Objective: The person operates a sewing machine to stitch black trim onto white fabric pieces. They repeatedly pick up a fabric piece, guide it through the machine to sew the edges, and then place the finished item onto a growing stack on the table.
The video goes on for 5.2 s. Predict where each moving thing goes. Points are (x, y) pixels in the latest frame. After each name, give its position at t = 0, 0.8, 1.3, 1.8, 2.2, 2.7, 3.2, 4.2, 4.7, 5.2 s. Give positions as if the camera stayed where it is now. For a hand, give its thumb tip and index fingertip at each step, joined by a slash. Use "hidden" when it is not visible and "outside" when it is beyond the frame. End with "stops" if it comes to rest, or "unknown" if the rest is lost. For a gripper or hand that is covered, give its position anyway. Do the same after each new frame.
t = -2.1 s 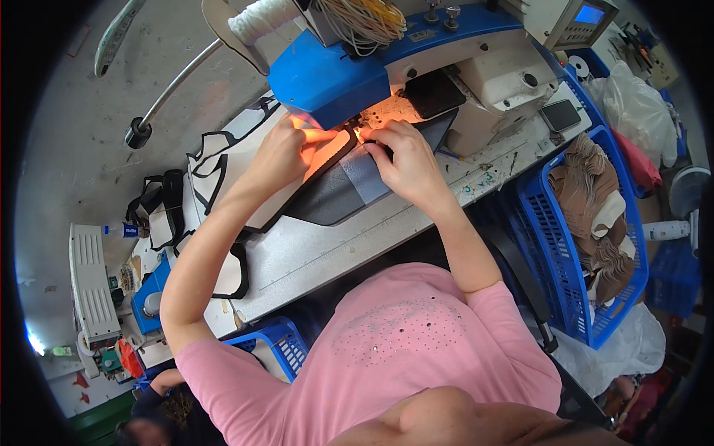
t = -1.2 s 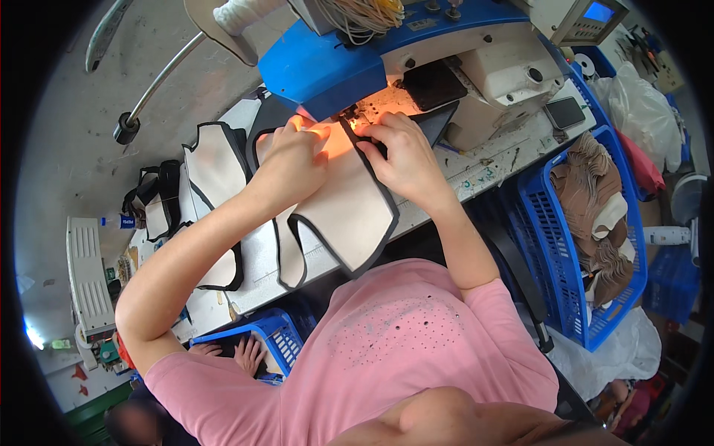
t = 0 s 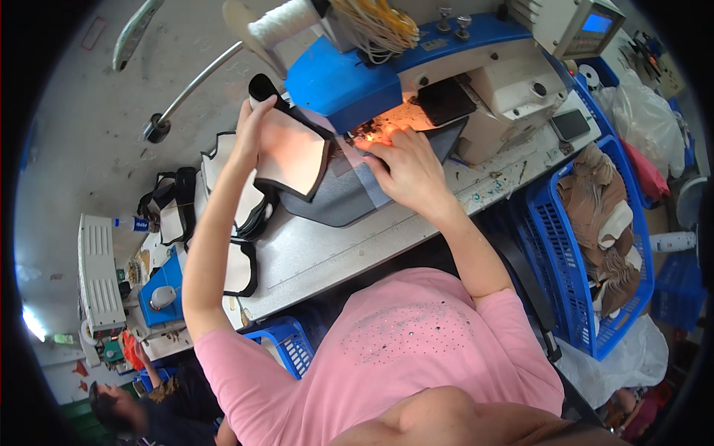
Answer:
white fabric piece with black trim: (289, 151) (119, 244) (210, 265) stops
white fabric piece with black trim: (226, 176) (226, 176) (226, 176) (229, 179) (230, 178) (268, 169) (346, 217) (358, 215) (341, 197) (303, 158)
left hand: (269, 100)/(266, 98) (146, 265)/(128, 242) (248, 282)/(251, 269) (263, 206)/(259, 201) (263, 206)/(259, 199) (308, 214)/(307, 212) (371, 201)/(353, 163) (372, 181)/(361, 157) (372, 174)/(349, 147) (352, 170)/(343, 143)
right hand: (370, 160)/(363, 144) (381, 155)/(373, 139) (381, 155)/(372, 139) (381, 156)/(371, 139) (380, 156)/(370, 140) (359, 166)/(350, 149) (386, 193)/(381, 176) (379, 149)/(376, 136) (382, 153)/(379, 144) (380, 152)/(377, 142)

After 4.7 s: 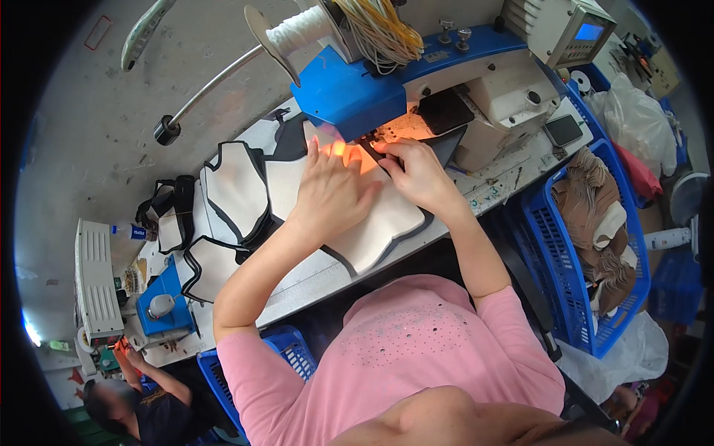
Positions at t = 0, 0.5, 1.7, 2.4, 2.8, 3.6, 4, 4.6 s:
white fabric piece with black trim: (346, 203) (309, 165) (306, 205) (282, 185) (293, 203) (342, 197) (313, 159) (286, 168)
left hand: (375, 181)/(352, 155) (355, 177)/(347, 151) (354, 180)/(358, 162) (323, 164)/(353, 148) (317, 167)/(346, 145) (346, 165)/(341, 147) (314, 124)/(312, 110) (264, 122)/(264, 124)
right hand: (385, 161)/(381, 152) (382, 160)/(380, 150) (382, 159)/(381, 154) (383, 160)/(381, 154) (384, 161)/(381, 156) (378, 169)/(376, 155) (375, 171)/(367, 160) (376, 171)/(371, 158)

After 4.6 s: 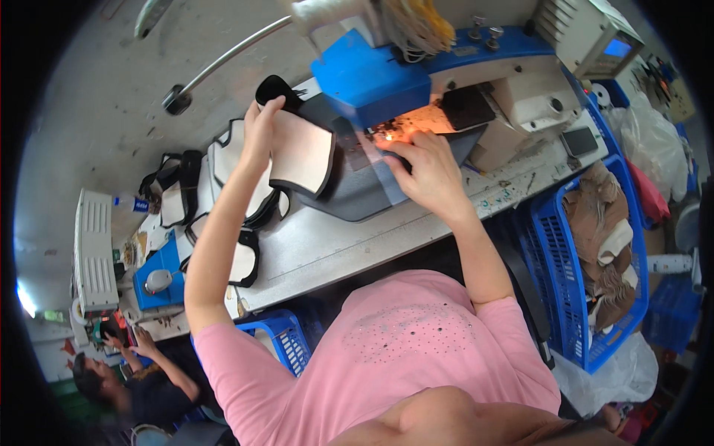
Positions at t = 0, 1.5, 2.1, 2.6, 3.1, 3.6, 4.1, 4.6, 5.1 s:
white fabric piece with black trim: (296, 151) (214, 250) stops
white fabric piece with black trim: (232, 162) (238, 168) (232, 161) (336, 201) (384, 216) (378, 215) (380, 211) (376, 207) (376, 206)
left hand: (277, 102)/(276, 104) (268, 205)/(262, 201) (242, 186)/(244, 187) (376, 224)/(375, 218) (392, 207)/(386, 164) (387, 188)/(379, 159) (386, 189)/(381, 161) (390, 185)/(380, 158) (390, 182)/(378, 160)
right hand: (390, 161)/(386, 148) (398, 156)/(396, 142) (394, 159)/(391, 145) (373, 183)/(365, 168) (398, 165)/(398, 144) (394, 153)/(388, 138) (394, 151)/(387, 141) (394, 147)/(387, 139) (392, 144)/(387, 136)

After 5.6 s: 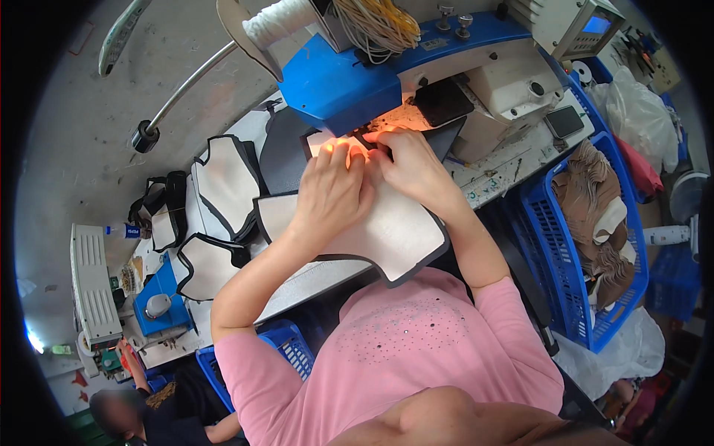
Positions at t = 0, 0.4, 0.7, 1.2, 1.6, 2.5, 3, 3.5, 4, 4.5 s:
white fabric piece with black trim: (357, 215) (343, 200) (323, 182) (290, 150) (278, 138) (312, 213) (282, 187) (291, 201) (344, 215) (320, 172)
left hand: (367, 178)/(352, 159) (364, 176)/(346, 154) (354, 176)/(344, 152) (335, 161)/(343, 146) (326, 156)/(341, 140) (351, 173)/(350, 156) (327, 165)/(341, 144) (319, 161)/(341, 138) (345, 170)/(338, 149) (323, 132)/(320, 125)

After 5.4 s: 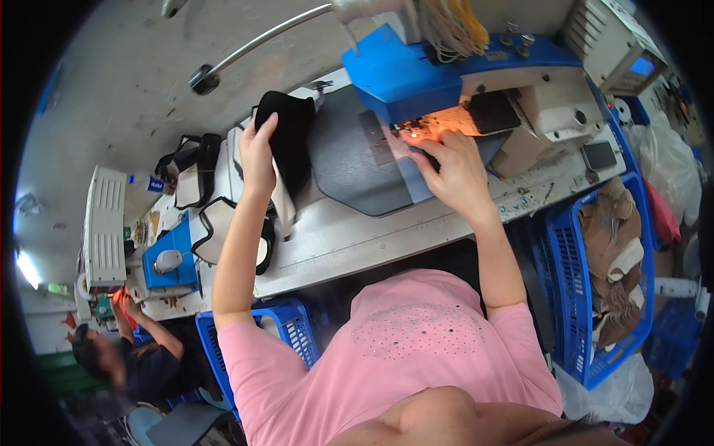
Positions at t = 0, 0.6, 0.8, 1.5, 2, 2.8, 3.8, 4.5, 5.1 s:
white fabric piece with black trim: (283, 151) (326, 204) (342, 207) (166, 220) (232, 236) (229, 235) (233, 239) (246, 248) (248, 243)
stack of black-trimmed white fabric pieces: (222, 235) (222, 235) (222, 235) (222, 235) (222, 235) (222, 235) (222, 235) (233, 252) (235, 246)
left hand: (273, 114)/(278, 109) (281, 204)/(274, 172) (297, 198)/(287, 167) (175, 251)/(164, 233) (260, 260)/(264, 242) (286, 244)/(257, 225) (248, 259)/(233, 278) (255, 282)/(245, 269) (236, 259)/(246, 259)
right hand: (418, 157)/(416, 145) (366, 183)/(363, 169) (379, 175)/(375, 160) (404, 162)/(393, 154) (406, 169)/(397, 161) unknown

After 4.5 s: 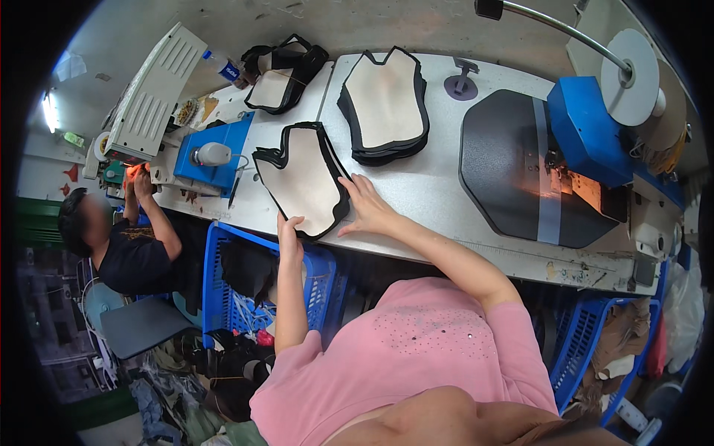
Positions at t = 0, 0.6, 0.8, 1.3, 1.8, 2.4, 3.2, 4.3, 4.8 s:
white fabric piece with black trim: (302, 178) (306, 173) (308, 172) (314, 170) (333, 223) (354, 246) (358, 226) hidden hidden
stack of black-trimmed white fabric pieces: (303, 181) (307, 175) (309, 174) (314, 173) (329, 216) (340, 232) (347, 214) (359, 211) (355, 206)
left hand: (299, 218)/(292, 199) (290, 185)/(297, 189) (288, 179)/(297, 181) (295, 179)/(306, 175) (304, 228)/(317, 204) (302, 201)/(308, 190) (304, 214)/(312, 178) (325, 187)/(316, 161) (325, 203)/(320, 177)
right hand: (341, 227)/(344, 177) (349, 211)/(347, 172) (345, 218)/(347, 173) (350, 210)/(354, 170) (345, 221)/(350, 176) (363, 235)/(354, 204) (359, 199)/(363, 167) (383, 179)/(378, 161) (369, 197)/(365, 170)

